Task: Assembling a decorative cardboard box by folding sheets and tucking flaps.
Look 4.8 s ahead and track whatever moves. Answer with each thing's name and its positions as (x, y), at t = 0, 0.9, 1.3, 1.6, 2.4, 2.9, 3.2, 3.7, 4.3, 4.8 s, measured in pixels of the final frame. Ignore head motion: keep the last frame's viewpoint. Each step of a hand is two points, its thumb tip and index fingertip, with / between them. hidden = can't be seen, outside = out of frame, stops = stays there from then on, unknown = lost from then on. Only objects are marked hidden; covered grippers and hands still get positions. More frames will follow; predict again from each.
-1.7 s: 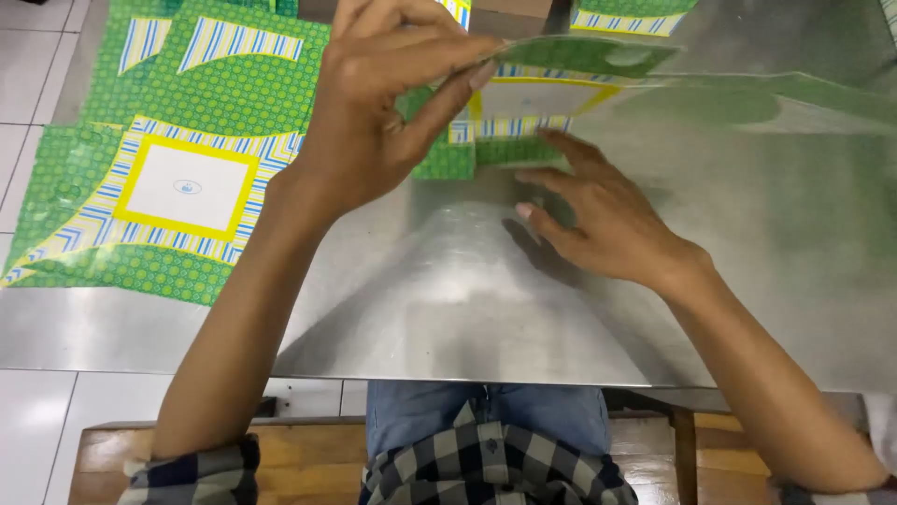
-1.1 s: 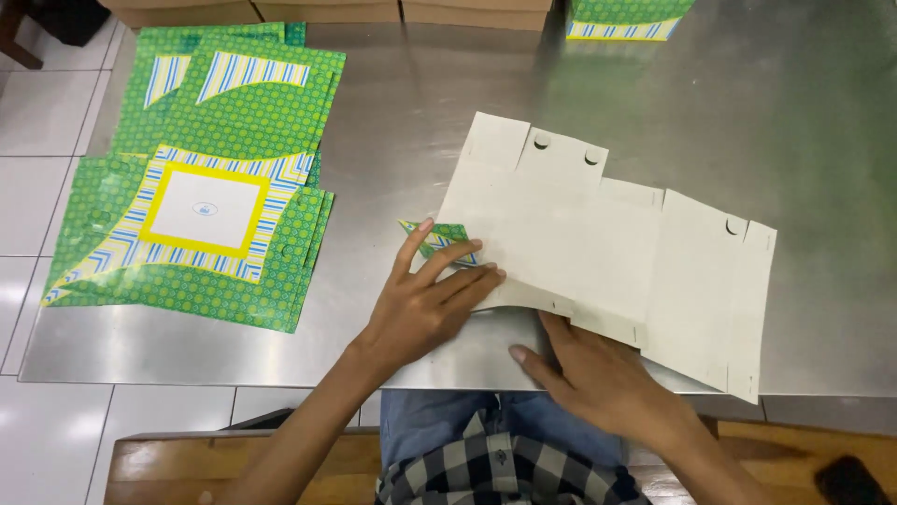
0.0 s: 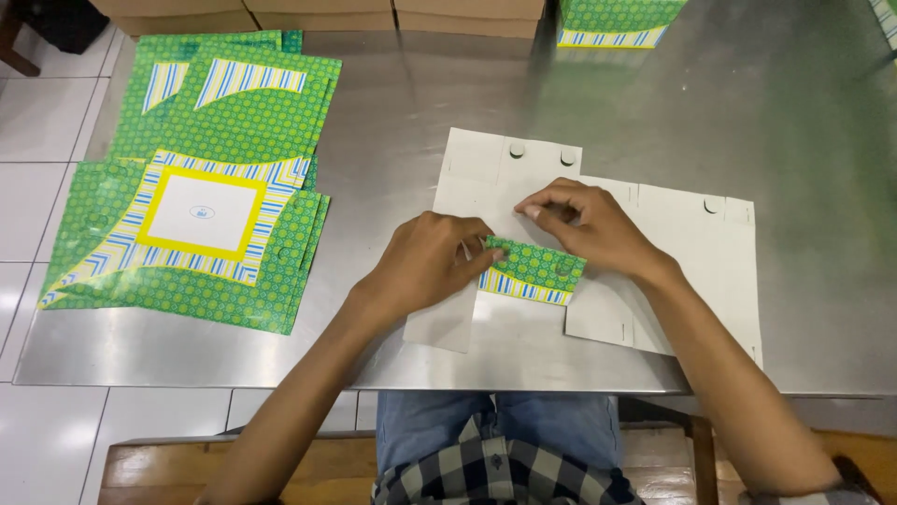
green patterned cardboard box blank with white inside: (589, 255) (579, 243) (576, 247) (585, 221) (587, 220) (585, 219) (586, 217) (589, 220) (591, 219) (569, 211)
left hand: (489, 258)/(490, 245) (468, 223)/(435, 174) (461, 205)/(447, 153) (479, 205)/(492, 198) (471, 163)/(464, 131) (485, 216)/(466, 163) (483, 288)/(459, 213) (494, 164)/(472, 117) (550, 230)/(494, 153) (435, 194)/(446, 157)
right hand: (528, 207)/(519, 206) (544, 254)/(521, 228) (507, 329)/(496, 206) (510, 221)/(508, 155) (491, 220)/(502, 160) (490, 218)/(501, 160) (500, 205)/(501, 157) (504, 203)/(501, 157) (563, 168)/(554, 126) (516, 219)/(497, 219)

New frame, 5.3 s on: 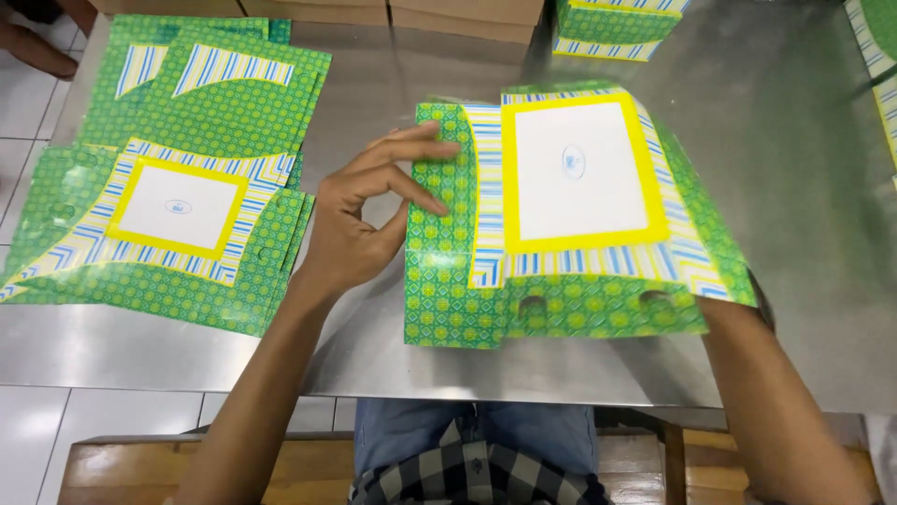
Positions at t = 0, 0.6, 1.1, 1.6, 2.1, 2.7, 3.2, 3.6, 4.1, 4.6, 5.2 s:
green patterned cardboard box blank with white inside: (603, 203) (554, 257) (562, 240) (559, 230) (562, 228) (563, 230) (560, 231) (550, 237) (563, 194) (559, 198) (539, 239)
left hand: (417, 195)/(446, 215) (411, 247)/(442, 245) (482, 274)/(476, 216) (451, 167)/(437, 131) (464, 279)/(426, 191) (456, 186)/(425, 119) (464, 275)/(428, 185) (512, 231)/(459, 168) (425, 175)/(445, 143) (417, 223)/(442, 232) (389, 271)/(419, 266)
right hand: (519, 279)/(528, 285) (534, 303)/(527, 336) (529, 229)/(526, 173) (486, 219)/(482, 168) (487, 219)/(483, 168) (488, 219)/(483, 172) (488, 219)/(484, 170) (546, 178)/(537, 150) (493, 240)/(484, 231) (586, 298)/(567, 258) (490, 292)/(470, 254)

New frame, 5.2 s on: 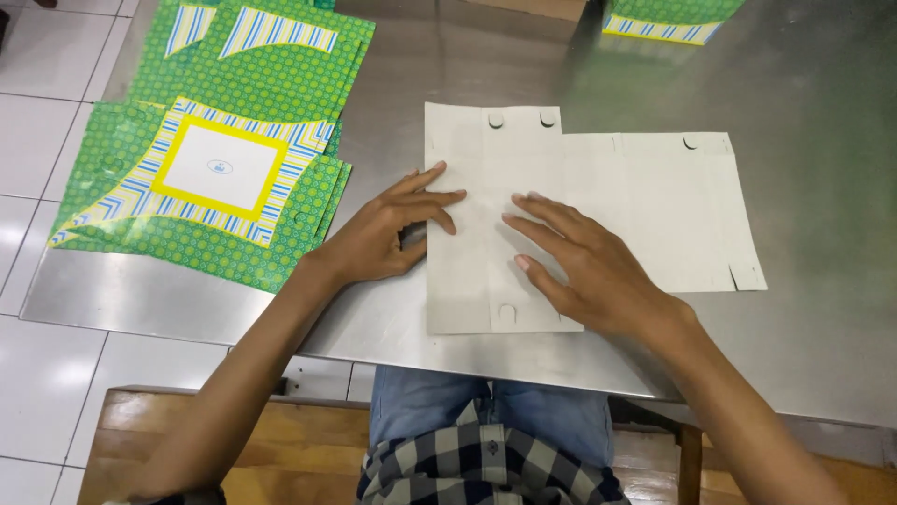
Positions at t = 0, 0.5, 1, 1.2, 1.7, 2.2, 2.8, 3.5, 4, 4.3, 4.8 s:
green patterned cardboard box blank with white inside: (577, 215) (586, 235) (594, 239) (593, 240) (595, 242) (596, 233) (600, 247) (602, 245) (596, 248) (593, 248) (592, 233)
left hand: (421, 239)/(451, 235) (463, 284)/(463, 228) (476, 264)/(483, 201) (474, 257)/(482, 200) (474, 258)/(481, 197) (475, 262)/(482, 193) (470, 259)/(478, 129) (471, 255)/(498, 124) (472, 270)/(492, 216) (469, 263)/(488, 220) (473, 262)/(488, 219)
right hand: (522, 265)/(505, 225) (511, 256)/(508, 206) (499, 283)/(534, 191) (476, 283)/(521, 176) (462, 284)/(507, 175) (468, 286)/(510, 172) (487, 287)/(535, 178) (498, 288)/(542, 183) (516, 248)/(539, 180) (506, 189)/(544, 115) (439, 188)/(482, 105)

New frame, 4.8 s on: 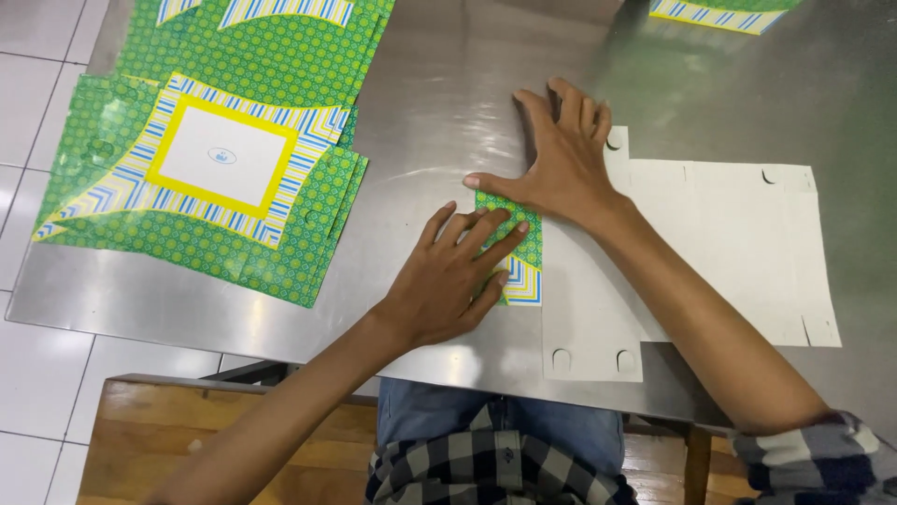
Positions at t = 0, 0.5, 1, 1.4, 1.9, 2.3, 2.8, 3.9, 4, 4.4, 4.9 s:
green patterned cardboard box blank with white inside: (638, 250) (645, 259) (645, 261) (645, 262) (644, 271) (644, 271) (651, 275) (668, 268) (667, 269) (658, 267) (654, 263)
left hand: (505, 275)/(524, 229) (506, 276)/(529, 233) (505, 276)/(530, 235) (505, 278)/(528, 235) (501, 277)/(529, 235) (500, 276)/(530, 235) (482, 212)/(513, 178) (607, 244)/(594, 214) (600, 277)/(594, 230) (585, 314)/(595, 245) (583, 317)/(578, 230)
right hand: (469, 189)/(517, 98) (543, 199)/(601, 114) (489, 189)/(536, 101) (501, 189)/(547, 103) (540, 196)/(594, 109) (494, 187)/(538, 105) (594, 238)/(571, 245) (631, 158)/(602, 156) (624, 151)/(603, 148) (614, 173)/(605, 175) (596, 194)/(622, 132)

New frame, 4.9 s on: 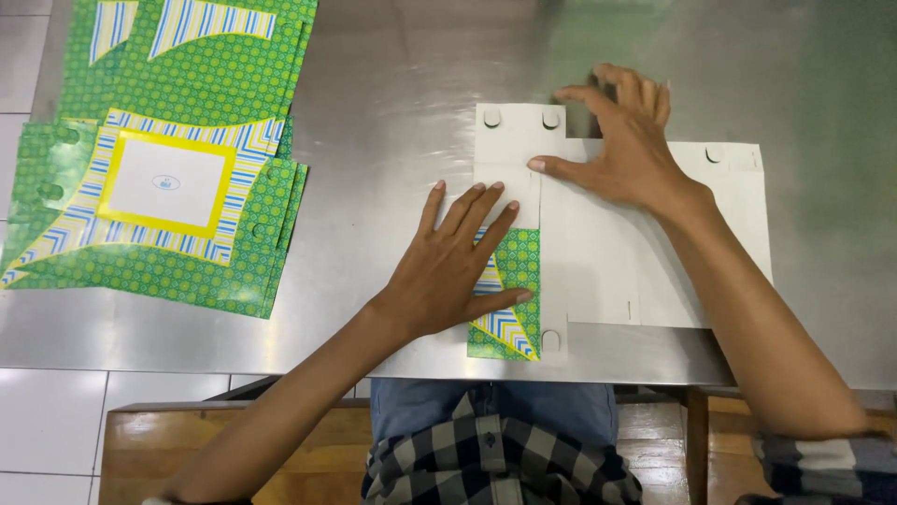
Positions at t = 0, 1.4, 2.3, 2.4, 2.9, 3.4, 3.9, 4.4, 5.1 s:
left hand: (530, 294)/(515, 208) (499, 395)/(518, 228) (514, 352)/(526, 234) (518, 325)/(528, 231) (515, 233)/(524, 195) stops
right hand: (532, 169)/(552, 103) (478, 175)/(527, 92) (558, 267)/(560, 183) (558, 275)/(558, 193) (522, 294)/(559, 166) (481, 285)/(541, 156) (511, 286)/(578, 159) (539, 283)/(609, 151) (484, 285)/(530, 160)

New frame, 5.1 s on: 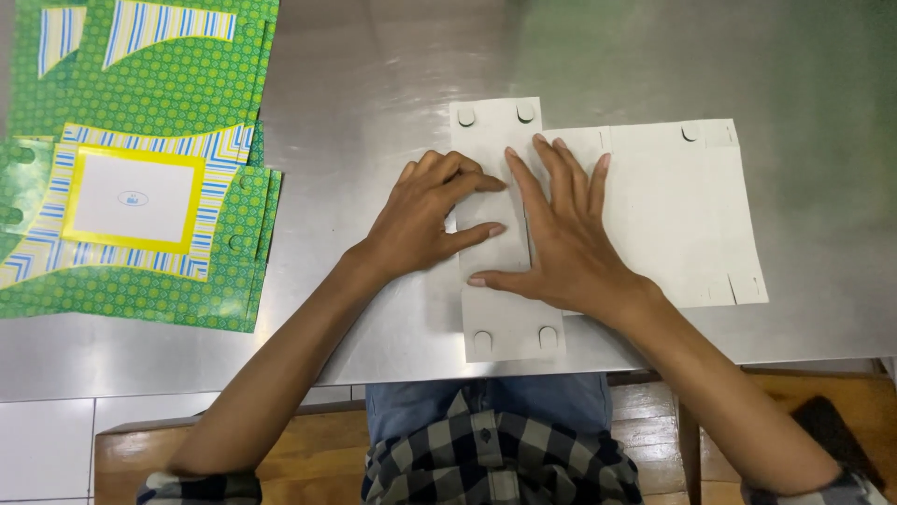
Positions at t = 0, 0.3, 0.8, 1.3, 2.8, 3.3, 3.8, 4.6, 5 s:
green patterned cardboard box blank with white inside: (583, 220) (582, 217) (593, 219) (589, 220) (541, 215) (482, 188) (458, 189) (457, 187) (473, 185)
left hand: (501, 230)/(504, 187) (500, 229)/(503, 188) (421, 202)/(463, 149) (423, 140)/(422, 124) (411, 187)/(381, 93) (328, 135)/(282, 61) (319, 144)/(306, 118) (287, 92)/(357, 92) (411, 166)/(425, 172)
right hand: (470, 281)/(508, 151) (524, 279)/(576, 152) (515, 261)/(557, 172) (532, 305)/(498, 300) (395, 321)/(379, 302) (480, 231)/(462, 211) (458, 224)/(445, 183) (464, 203)/(451, 165) (548, 110)/(544, 74)

